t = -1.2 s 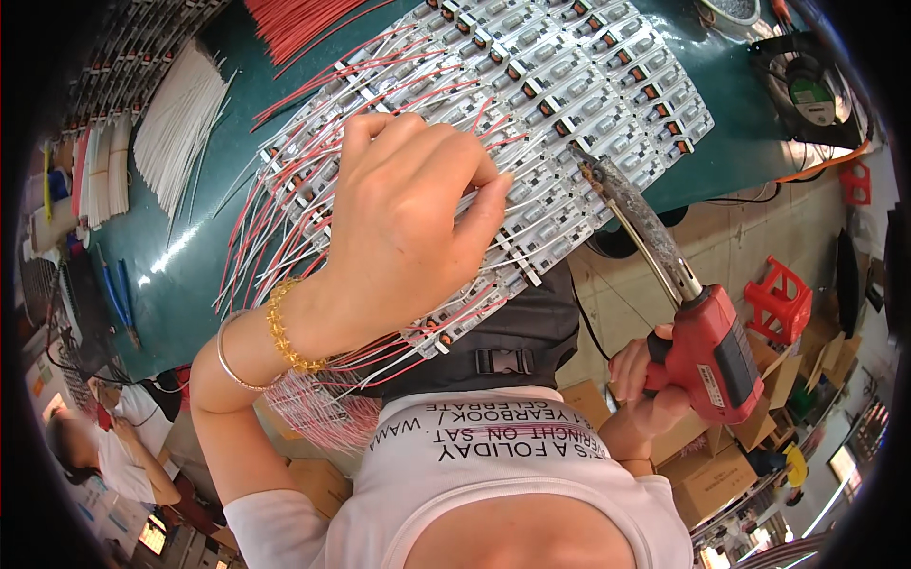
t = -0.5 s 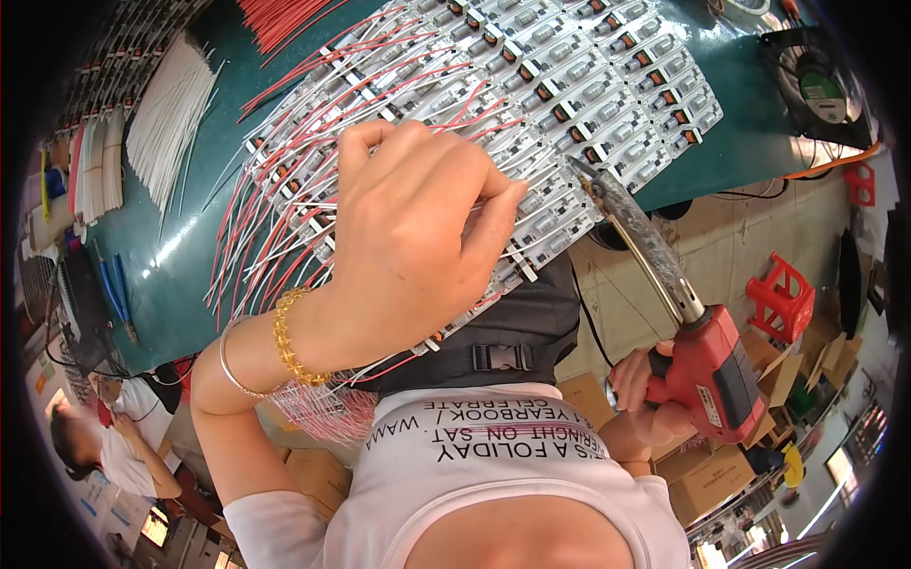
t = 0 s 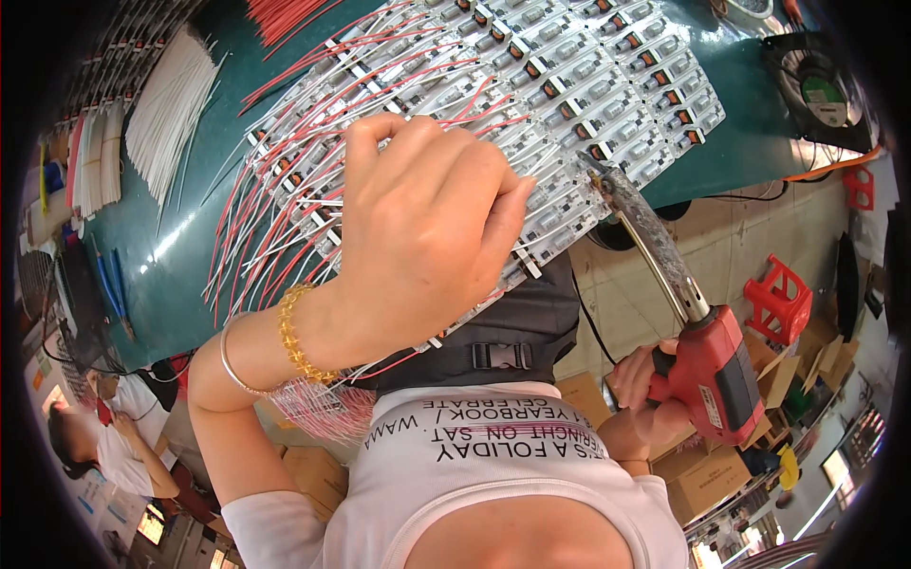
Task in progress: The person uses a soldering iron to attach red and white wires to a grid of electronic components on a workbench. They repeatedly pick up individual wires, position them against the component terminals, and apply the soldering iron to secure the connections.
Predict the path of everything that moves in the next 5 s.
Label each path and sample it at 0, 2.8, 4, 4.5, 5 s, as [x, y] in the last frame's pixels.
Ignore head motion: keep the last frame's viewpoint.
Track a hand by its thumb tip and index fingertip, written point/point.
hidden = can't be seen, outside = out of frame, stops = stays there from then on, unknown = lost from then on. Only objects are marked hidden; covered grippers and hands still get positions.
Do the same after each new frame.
red soldering gun: [706, 334] [699, 341] [697, 320] [706, 317] [700, 300]
small bunch of white wires: [539, 176] [550, 201] [531, 180] [521, 166] [521, 160]
left hand: [506, 182]/[496, 197] [513, 203]/[515, 203] [498, 188]/[499, 182] [478, 175]/[481, 168] [482, 166]/[484, 163]
right hand: [680, 432]/[664, 330] [680, 435]/[665, 329] [675, 420]/[658, 311] [681, 417]/[660, 306] [681, 403]/[657, 294]

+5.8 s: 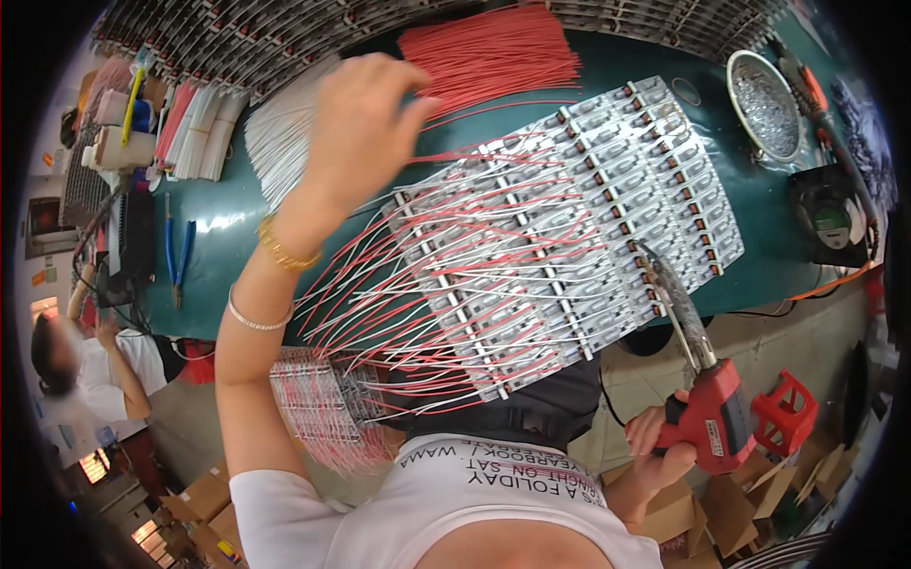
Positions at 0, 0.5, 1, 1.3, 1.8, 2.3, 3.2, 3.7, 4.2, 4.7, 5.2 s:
red soldering gun: [712, 384] [718, 380] [713, 398] [709, 394] [704, 405] [705, 409] [704, 419] [700, 413] [704, 419] [703, 423] [839, 303]
small bunch of red wires: hidden [534, 49] [585, 250] [593, 246] [597, 262] [600, 267] [606, 276] stops
left hand: [434, 104]/[421, 84] [530, 49]/[519, 46] [559, 259]/[560, 256] [564, 254]/[568, 248] [570, 268]/[576, 261] unknown
right hand: [689, 461]/[680, 381] [696, 458]/[681, 377] [686, 474]/[677, 387] [683, 473]/[669, 386] [682, 480]/[672, 392] [679, 489]/[673, 401] [674, 495]/[673, 408] [671, 487]/[670, 403] [677, 488]/[673, 403] [671, 496]/[672, 407] [800, 338]/[793, 309]

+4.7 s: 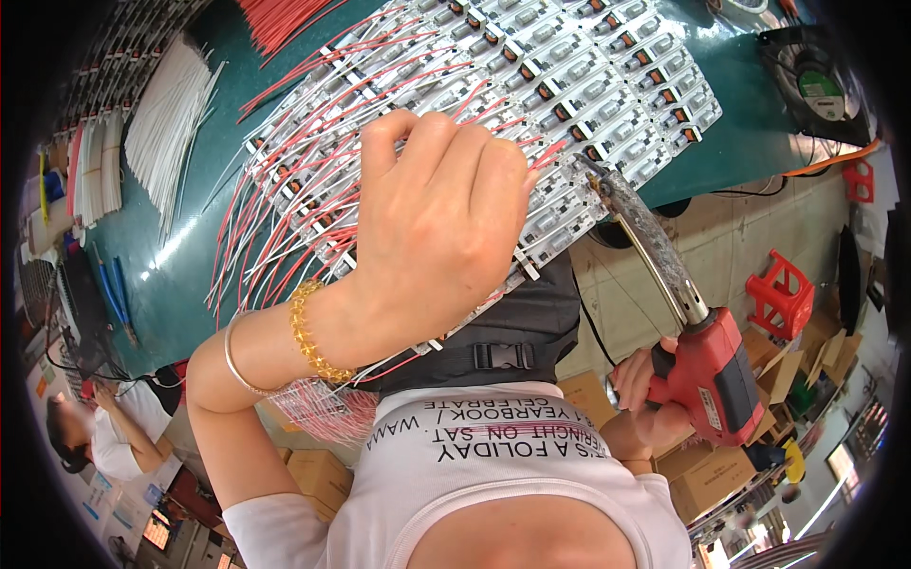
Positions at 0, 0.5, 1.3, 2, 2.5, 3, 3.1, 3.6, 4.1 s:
red soldering gun: [707, 337] [853, 185] [712, 335] [715, 345] [725, 360] [703, 350] [703, 351] [714, 356] [707, 367]
small bunch of red wires: [541, 165] [540, 168] [554, 180] [572, 206] [586, 226] [570, 204] [569, 203] [574, 202] [581, 219]
right hand: [680, 434]/[666, 317] [815, 225]/[798, 187] [691, 420]/[676, 331] [690, 434]/[673, 333] [700, 451]/[682, 340] [680, 433]/[665, 352] [681, 438]/[663, 353] [691, 445]/[675, 341] [687, 447]/[665, 362]

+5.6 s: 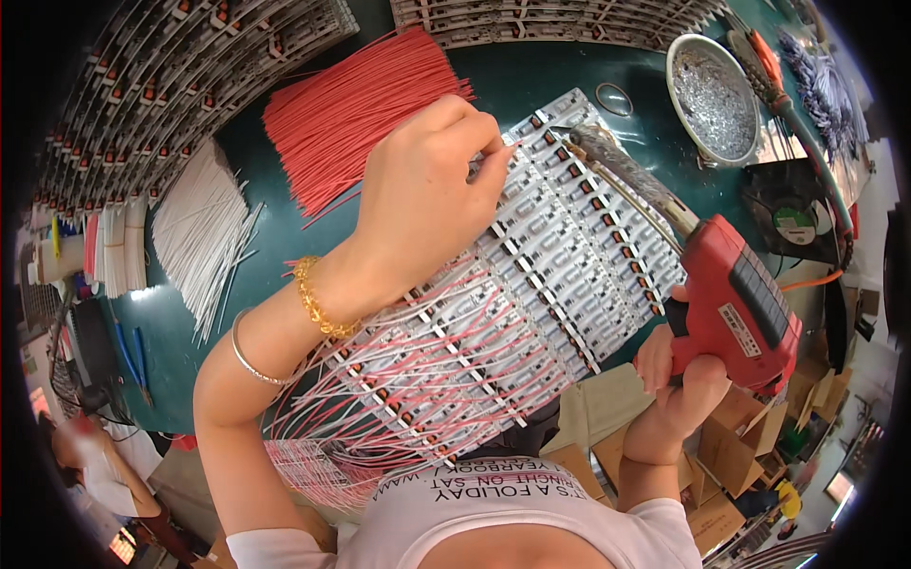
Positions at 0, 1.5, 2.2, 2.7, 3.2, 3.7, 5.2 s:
red soldering gun: [712, 253] [726, 268] [709, 258] [686, 255] [703, 259] [699, 283] [700, 308]
small bunch of red wires: [514, 145] [467, 162] hidden hidden hidden hidden hidden
small bunch of red wires: hidden [416, 128] [505, 158] [505, 159] [512, 149] [524, 178] [530, 194]
left hand: [500, 154]/[486, 155] [404, 118]/[400, 110] [504, 171]/[483, 178] [500, 174]/[483, 180] [504, 170]/[484, 177] [515, 189]/[502, 195] [517, 205]/[507, 205]
right hand: [723, 362]/[685, 284] [731, 375]/[683, 291] [720, 369]/[676, 290] [702, 355]/[667, 305] [713, 368]/[668, 294] [709, 384]/[668, 320] [695, 402]/[666, 331]

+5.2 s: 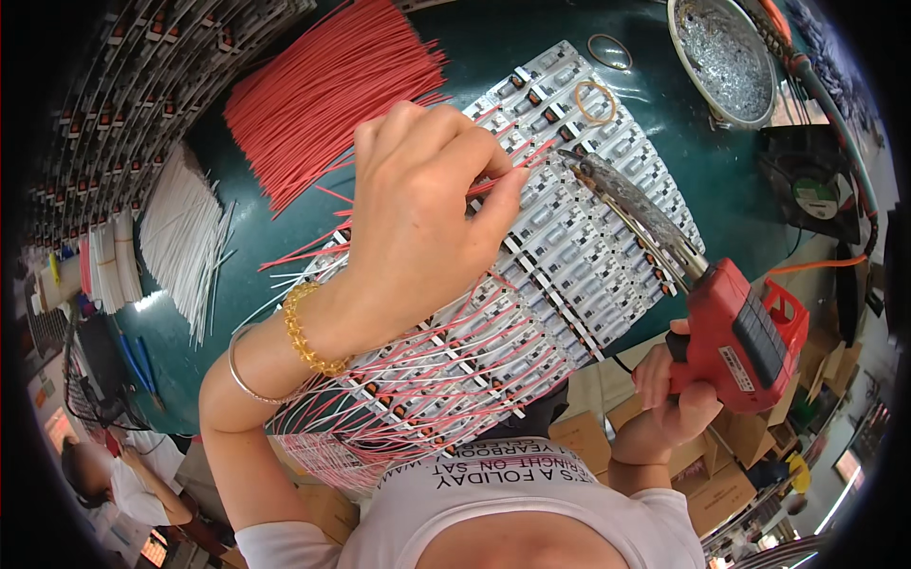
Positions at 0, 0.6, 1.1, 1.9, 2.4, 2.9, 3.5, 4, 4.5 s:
red soldering gun: [715, 290] [712, 288] [734, 312] [694, 315] [705, 316] [724, 337] [696, 334] [714, 340] [700, 344]
small bunch of red wires: [518, 165] [522, 162] [553, 158] [543, 180] [557, 190] [570, 200] [561, 200] [571, 200] [570, 221]
left hand: [505, 178]/[492, 179] [505, 176]/[491, 176] [515, 177]/[502, 178] [530, 193]/[513, 208] unknown
right hand: [705, 400]/[676, 312] [704, 397]/[675, 314] [716, 414]/[686, 319] [677, 408]/[665, 331] [690, 419]/[671, 319] [707, 432]/[679, 334] [681, 424]/[658, 338] [698, 431]/[673, 337] [693, 429]/[665, 352]

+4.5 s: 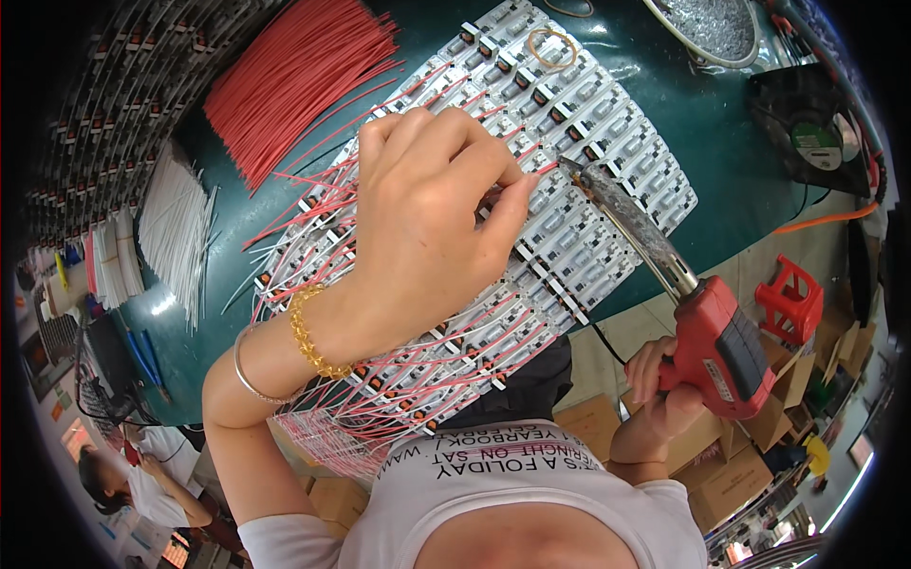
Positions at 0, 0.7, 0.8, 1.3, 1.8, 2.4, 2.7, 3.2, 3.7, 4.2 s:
red soldering gun: [703, 309] [725, 317] [724, 321] [710, 328] [702, 327] [738, 328] [738, 316] [741, 334] [717, 350] [700, 345]
small bunch of red wires: [538, 172] [533, 179] [534, 182] [559, 191] [553, 187] hidden hidden hidden hidden hidden
single red wire: hidden hidden hidden hidden hidden hidden [421, 215] [304, 213] [555, 218] [550, 217]
left hand: [515, 183]/[502, 185] [524, 196]/[533, 171] [524, 196]/[535, 176] [536, 200]/[536, 195] [535, 195]/[535, 192] [501, 183]/[500, 170] [393, 217]/[405, 202] [270, 214]/[270, 208] [523, 226]/[524, 222] [519, 226]/[521, 223]
right hand: [697, 405]/[665, 320] [709, 413]/[678, 316] [706, 417]/[677, 318] [695, 421]/[670, 328] [685, 420]/[662, 334] [712, 424]/[691, 320] [713, 409]/[692, 313] [711, 419]/[694, 325] [690, 440]/[678, 341] [685, 431]/[662, 346]

